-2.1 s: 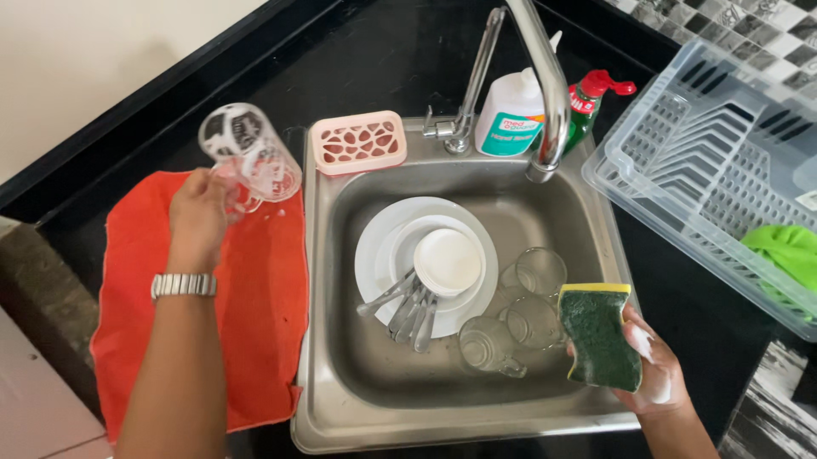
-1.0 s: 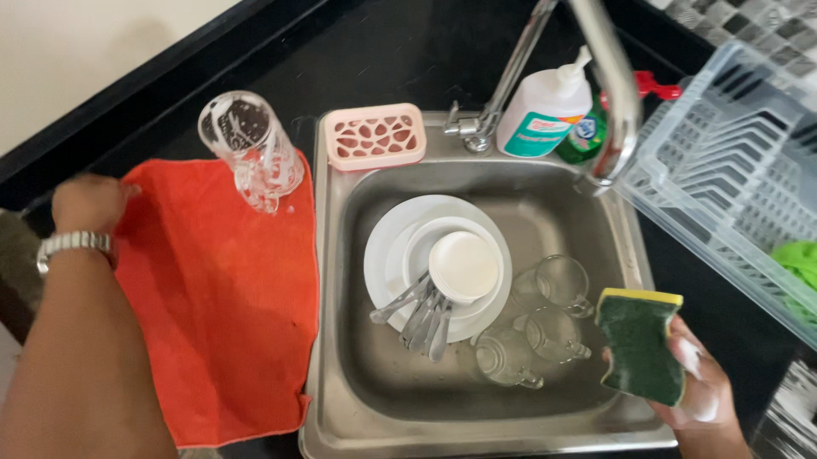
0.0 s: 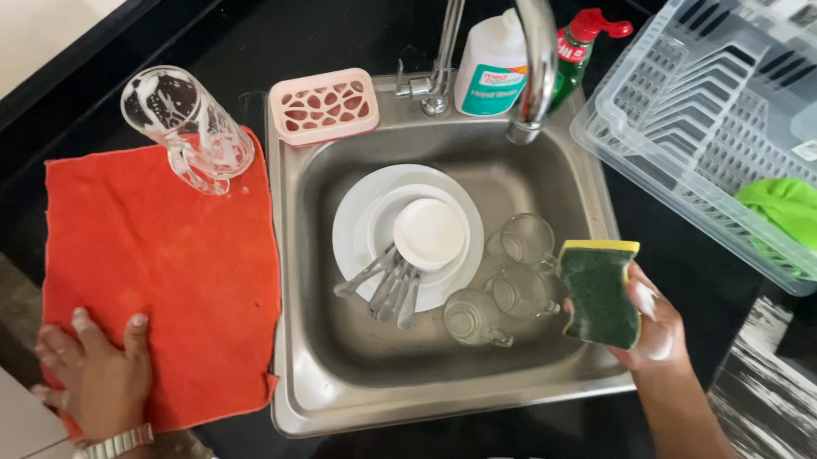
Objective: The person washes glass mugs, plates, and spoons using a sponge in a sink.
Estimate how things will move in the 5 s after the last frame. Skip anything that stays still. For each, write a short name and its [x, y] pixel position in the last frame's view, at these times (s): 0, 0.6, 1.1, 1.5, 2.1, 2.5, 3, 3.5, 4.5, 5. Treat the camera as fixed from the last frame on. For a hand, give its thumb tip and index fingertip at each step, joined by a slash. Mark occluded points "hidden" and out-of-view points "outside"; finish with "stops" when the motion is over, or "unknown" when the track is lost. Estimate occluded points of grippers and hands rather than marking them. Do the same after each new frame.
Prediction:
yellow and green sponge: [599, 292] [638, 278] [638, 266] [626, 268] [616, 259] [516, 223] [564, 224] [478, 233] [417, 273] [439, 293]
tall clear glass mug: [523, 240] [523, 240] [523, 240] [523, 206] [513, 194] [562, 254] [456, 251] [448, 301] [425, 328] [373, 304]
orange cloth: [161, 286] [168, 268] stops
left hand: [134, 313]/[73, 316] [435, 308]/[428, 278] [497, 237]/[487, 242] [537, 224]/[512, 192] [496, 196]/[497, 180] [526, 238]/[519, 205] [442, 259]/[442, 210] [443, 272]/[435, 224] [414, 269]/[425, 211] [327, 270]/[325, 203]
right hand: [636, 286]/[594, 254] [680, 289]/[653, 249] [657, 278]/[660, 233] [645, 277]/[645, 235] [636, 266]/[633, 231] [535, 215]/[516, 212] [569, 221]/[560, 211] [492, 240]/[486, 223] [455, 299]/[417, 262] [451, 331]/[437, 255]

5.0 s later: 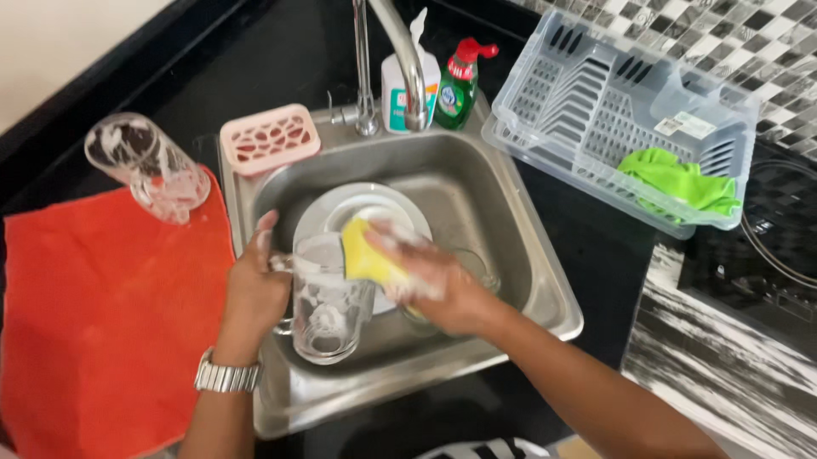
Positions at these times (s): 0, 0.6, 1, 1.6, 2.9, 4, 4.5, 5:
yellow and green sponge: [373, 259] [381, 326] [407, 297] [386, 288] [377, 288] [349, 261] [342, 261] [345, 278]
tall clear glass mug: [331, 300] [348, 343] [369, 334] [363, 292] [352, 307] [356, 252] [358, 267] [355, 274]
left hand: [284, 273]/[276, 215] [340, 294]/[373, 234] [347, 308]/[368, 255] [331, 261]/[326, 209] [336, 261]/[359, 225] [322, 202]/[324, 178] [320, 228]/[325, 217] [290, 227]/[326, 234]
right hand: [386, 286]/[368, 230] [398, 331]/[372, 306] [459, 332]/[399, 286] [405, 304]/[386, 272] [422, 265]/[387, 266] [378, 270]/[366, 247] [398, 305]/[387, 281] [397, 299]/[402, 297]

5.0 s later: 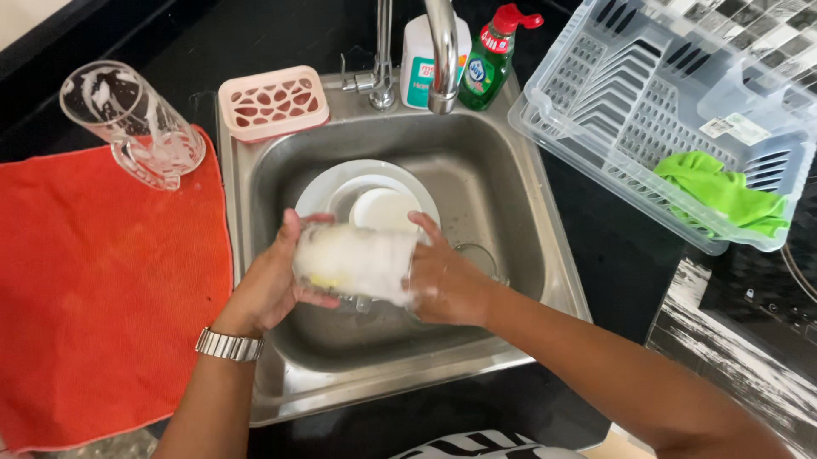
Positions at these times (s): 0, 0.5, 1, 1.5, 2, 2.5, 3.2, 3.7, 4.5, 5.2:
yellow and green sponge: [345, 265] [334, 258] [341, 264] [343, 264] [333, 250] [336, 257] [359, 262] [350, 257] [348, 272] [452, 183]
left hand: [288, 208]/[328, 215] [295, 204]/[328, 197] [294, 204]/[332, 205] [307, 218]/[328, 207] [304, 223]/[317, 214] [311, 218]/[320, 211] [326, 222]/[334, 206] [318, 217]/[336, 220] [330, 218]/[337, 226] [312, 241]/[317, 252]
right hand: [399, 292]/[405, 290] [386, 314]/[381, 279] [379, 307]/[376, 273] [393, 313]/[395, 278] [366, 320]/[365, 279] [374, 313]/[360, 284] [382, 309]/[370, 264] [395, 303]/[387, 289] [375, 320]/[368, 278] [446, 223]/[449, 168]

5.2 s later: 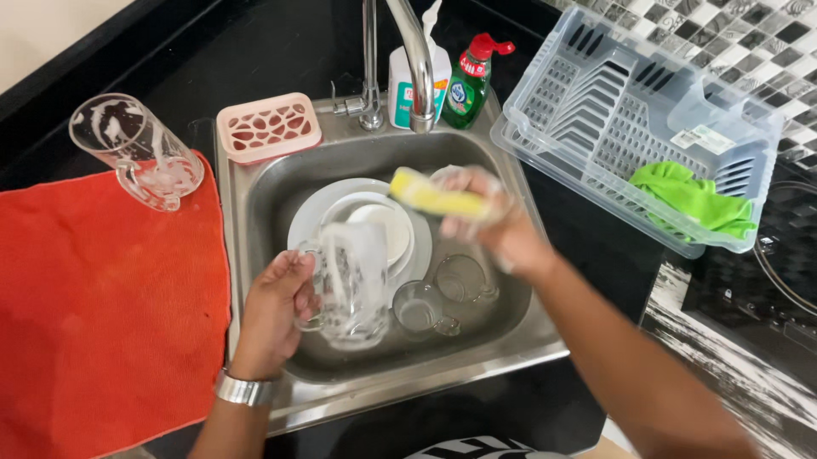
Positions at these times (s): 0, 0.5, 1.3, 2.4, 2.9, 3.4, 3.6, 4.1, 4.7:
yellow and green sponge: [438, 196] [385, 233] [403, 223] [370, 254] [356, 274] [356, 326] [387, 206] [373, 218] [382, 273]
tall clear glass mug: [352, 284] [385, 286] [382, 289] [373, 274] [359, 263] [356, 265] [370, 283] [372, 298] [350, 287]
left hand: [306, 256]/[311, 266] [330, 249]/[351, 275] [329, 251]/[338, 274] [321, 239]/[336, 279] [327, 241]/[341, 276] [346, 251]/[380, 251] [364, 241]/[404, 238] [340, 298]/[396, 288] [381, 308]/[400, 312]
right hand: [433, 234]/[435, 183] [401, 272]/[393, 251] [402, 334]/[388, 330] [391, 289]/[410, 236] [383, 295]/[384, 273] [388, 342]/[371, 320] [400, 254]/[391, 244] [386, 252]/[383, 225] [407, 274]/[400, 240]

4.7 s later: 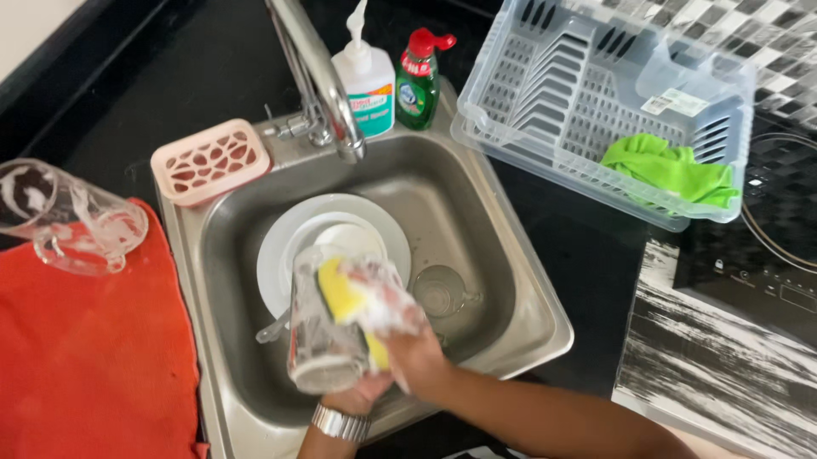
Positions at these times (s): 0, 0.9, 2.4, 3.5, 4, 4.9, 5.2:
yellow and green sponge: [354, 306] [359, 252] [392, 273] [373, 290] [395, 296] [363, 331] [379, 324]
tall clear glass mug: [328, 319] [352, 310] [302, 278] [318, 287] [331, 284] [296, 279] [298, 277]
left hand: [364, 335]/[384, 336] [288, 300]/[304, 300] [262, 290]/[279, 290] [285, 300]/[300, 308] [290, 303]/[319, 294] [260, 310]/[290, 280] [263, 308]/[292, 282]
right hand: [379, 303]/[368, 267] [374, 288]/[364, 233] [395, 299]/[398, 292] [372, 306]/[354, 281] [388, 282]/[387, 249] [344, 333]/[359, 260] [355, 319]/[364, 260]

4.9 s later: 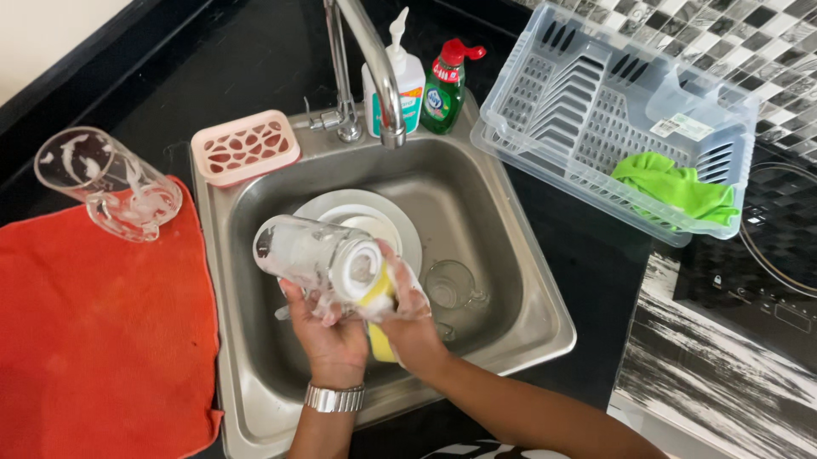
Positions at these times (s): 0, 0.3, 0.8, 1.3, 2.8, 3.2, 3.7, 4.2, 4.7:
yellow and green sponge: [380, 310] [394, 307] [396, 283] [421, 264] [401, 318] [412, 307] [413, 319] [409, 313] [406, 319]
tall clear glass mug: [319, 259] [322, 257] [312, 260] [325, 266] [306, 262] [310, 262] [311, 259] [315, 261] [303, 252]
left hand: [285, 284]/[312, 260] [288, 282]/[316, 261] [272, 283]/[305, 260] [287, 282]/[300, 279] [270, 285]/[303, 259] [267, 281]/[303, 263] [276, 287]/[297, 277] [274, 288]/[303, 277] [264, 281]/[289, 294]
right hand: [363, 309]/[381, 244] [372, 300]/[383, 247] [379, 277]/[370, 255] [402, 285]/[388, 267] [379, 282]/[373, 258] [389, 286]/[391, 243] [395, 278]/[391, 254] [397, 284]/[394, 254] [385, 285]/[391, 254]

